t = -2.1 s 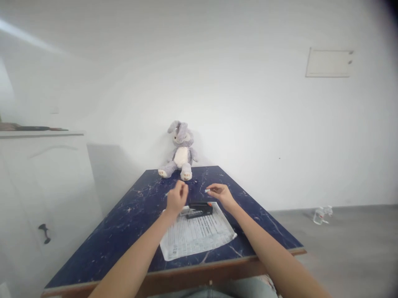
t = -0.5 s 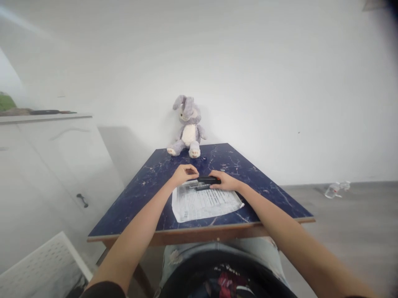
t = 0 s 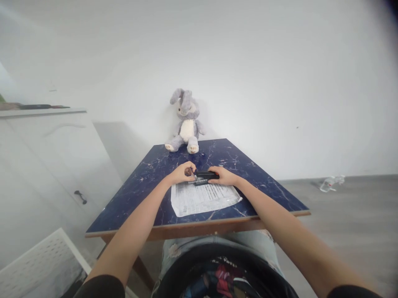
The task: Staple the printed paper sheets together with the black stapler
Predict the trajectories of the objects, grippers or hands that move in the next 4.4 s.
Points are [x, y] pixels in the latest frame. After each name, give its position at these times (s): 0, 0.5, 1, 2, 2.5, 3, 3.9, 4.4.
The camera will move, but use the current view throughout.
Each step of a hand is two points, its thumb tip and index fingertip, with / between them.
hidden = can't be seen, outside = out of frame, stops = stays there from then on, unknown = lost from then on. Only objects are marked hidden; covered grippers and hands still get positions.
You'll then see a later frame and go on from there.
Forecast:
black stapler: [206, 177] [206, 177] [206, 177] [206, 172] [207, 178] [207, 179] [226, 158] [227, 157]
printed paper sheets: [205, 197] [205, 197] [205, 197] [205, 197] [205, 197] [205, 197] [198, 187] [197, 186]
left hand: [196, 179]/[193, 173] [197, 181]/[195, 173] [195, 183]/[195, 175] [199, 175]/[200, 167] [196, 172]/[195, 170] [195, 176]/[195, 178] [192, 168]/[193, 170] [192, 166]/[192, 170]
right hand: [209, 182]/[209, 176] [209, 181]/[209, 176] [209, 182]/[208, 176] [208, 175]/[210, 170] [208, 184]/[211, 177] [208, 185]/[204, 177] [223, 154]/[226, 158] [223, 154]/[226, 157]

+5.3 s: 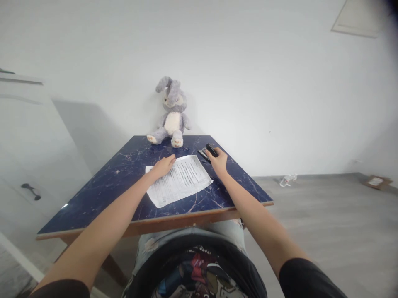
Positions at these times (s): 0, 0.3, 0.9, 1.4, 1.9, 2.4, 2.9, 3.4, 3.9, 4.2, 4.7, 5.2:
black stapler: [209, 154] [209, 154] [208, 157] [205, 159] [202, 162] [198, 166] [194, 171] [214, 154] [198, 171] [200, 175] [197, 173] [190, 170]
printed paper sheets: [179, 180] [179, 179] [175, 173] [173, 176] [174, 178] [174, 179] [169, 181] [179, 185] [186, 189] stops
left hand: [175, 160]/[174, 164] [175, 159]/[174, 163] [168, 154]/[168, 159] [168, 158]/[167, 163] [169, 160]/[166, 165] [170, 161]/[168, 166] [171, 162]/[169, 167] [182, 173]/[182, 168] [182, 171]/[186, 169] [181, 163]/[186, 164] [183, 162]/[187, 165] [185, 163]/[185, 161]
right hand: [207, 150]/[209, 153] [207, 150]/[209, 153] [204, 155]/[207, 155] [201, 159]/[203, 158] [198, 163]/[201, 160] [193, 166]/[192, 163] [191, 171]/[192, 168] [213, 155]/[212, 146] [194, 175]/[192, 164] [206, 177]/[196, 167] [200, 179]/[194, 168] [198, 177]/[186, 174]

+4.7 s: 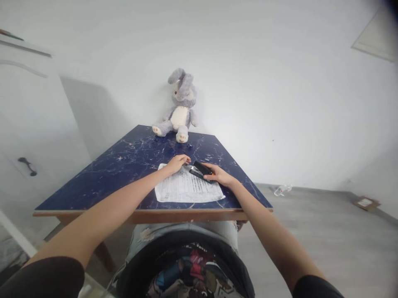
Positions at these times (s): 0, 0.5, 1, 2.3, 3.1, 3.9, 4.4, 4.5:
black stapler: [201, 171] [195, 166] [201, 168] [203, 173] stops
left hand: [188, 158]/[191, 161] [190, 159]/[189, 156] [176, 153]/[176, 152] [191, 160]/[189, 153] [188, 167]/[191, 163] [189, 170]/[190, 169] stops
right hand: [204, 177]/[198, 165] [201, 174]/[190, 170] [205, 173]/[198, 164] [192, 156]/[192, 155] [202, 161]/[200, 162] [203, 163]/[201, 166] [202, 163]/[201, 165] [202, 168]/[200, 166]

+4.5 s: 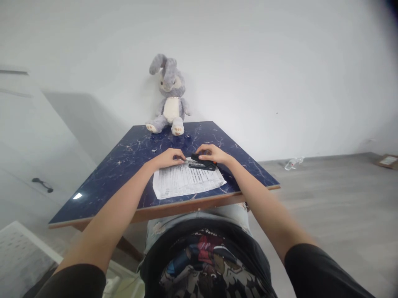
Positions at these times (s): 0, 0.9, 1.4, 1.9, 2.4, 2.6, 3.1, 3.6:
black stapler: [203, 162] [207, 146] [214, 149] [209, 154] [205, 155] [206, 158] [210, 156] [208, 154]
printed paper sheets: [188, 180] [188, 177] [182, 170] stops
left hand: [184, 162]/[186, 162] [186, 156]/[183, 156] [176, 153]/[176, 153] [176, 152]/[175, 153] [174, 153]/[174, 153] [175, 154]/[174, 153] [174, 154]/[174, 154] [185, 163]/[186, 158]
right hand: [199, 157]/[197, 155] [204, 146]/[205, 143] [214, 150]/[210, 143] [205, 156]/[200, 151] [204, 142]/[199, 142] [198, 148]/[196, 143] [227, 131]/[219, 130] [206, 158]/[205, 154]

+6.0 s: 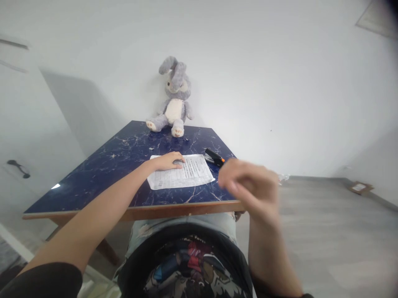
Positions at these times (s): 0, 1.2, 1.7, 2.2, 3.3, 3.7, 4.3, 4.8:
black stapler: [215, 158] [221, 151] [190, 150] [187, 156] [183, 155] [188, 153] [193, 151] [193, 151]
left hand: [183, 167]/[186, 164] [183, 169]/[189, 165] [171, 152]/[176, 149] [175, 145]/[179, 149] [176, 151]/[177, 149] [178, 150]/[177, 151] [180, 149]/[180, 151] [183, 151]/[183, 150]
right hand: [231, 189]/[227, 193] [222, 154]/[224, 151] [193, 152]/[194, 150] [195, 154]/[192, 152] [192, 155]/[182, 156] [194, 157]/[189, 152] [195, 154]/[195, 149] [196, 153]/[195, 149]

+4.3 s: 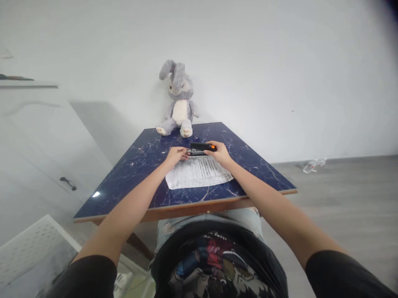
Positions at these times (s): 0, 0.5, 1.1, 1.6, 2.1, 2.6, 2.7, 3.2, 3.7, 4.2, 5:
black stapler: [202, 149] [201, 149] [202, 149] [198, 151] [198, 161] [198, 161] [198, 161] [198, 161] [198, 161] [198, 161] [202, 151]
left hand: [189, 149]/[190, 151] [192, 150]/[193, 149] [185, 145]/[189, 149] [187, 153]/[187, 152] [188, 144]/[187, 137] [197, 155]/[195, 147] [199, 155]/[196, 149] [198, 152]/[195, 148] [164, 157]/[167, 154] [179, 151]/[182, 149] [191, 154]/[191, 152]
right hand: [205, 152]/[205, 147] [205, 151]/[204, 147] [205, 151]/[203, 147] [204, 150]/[200, 148] [200, 156]/[201, 150] [198, 156]/[196, 151] [198, 156]/[196, 153] [198, 155]/[198, 153] [230, 148]/[227, 147] [224, 147]/[223, 142] [206, 155]/[205, 150]

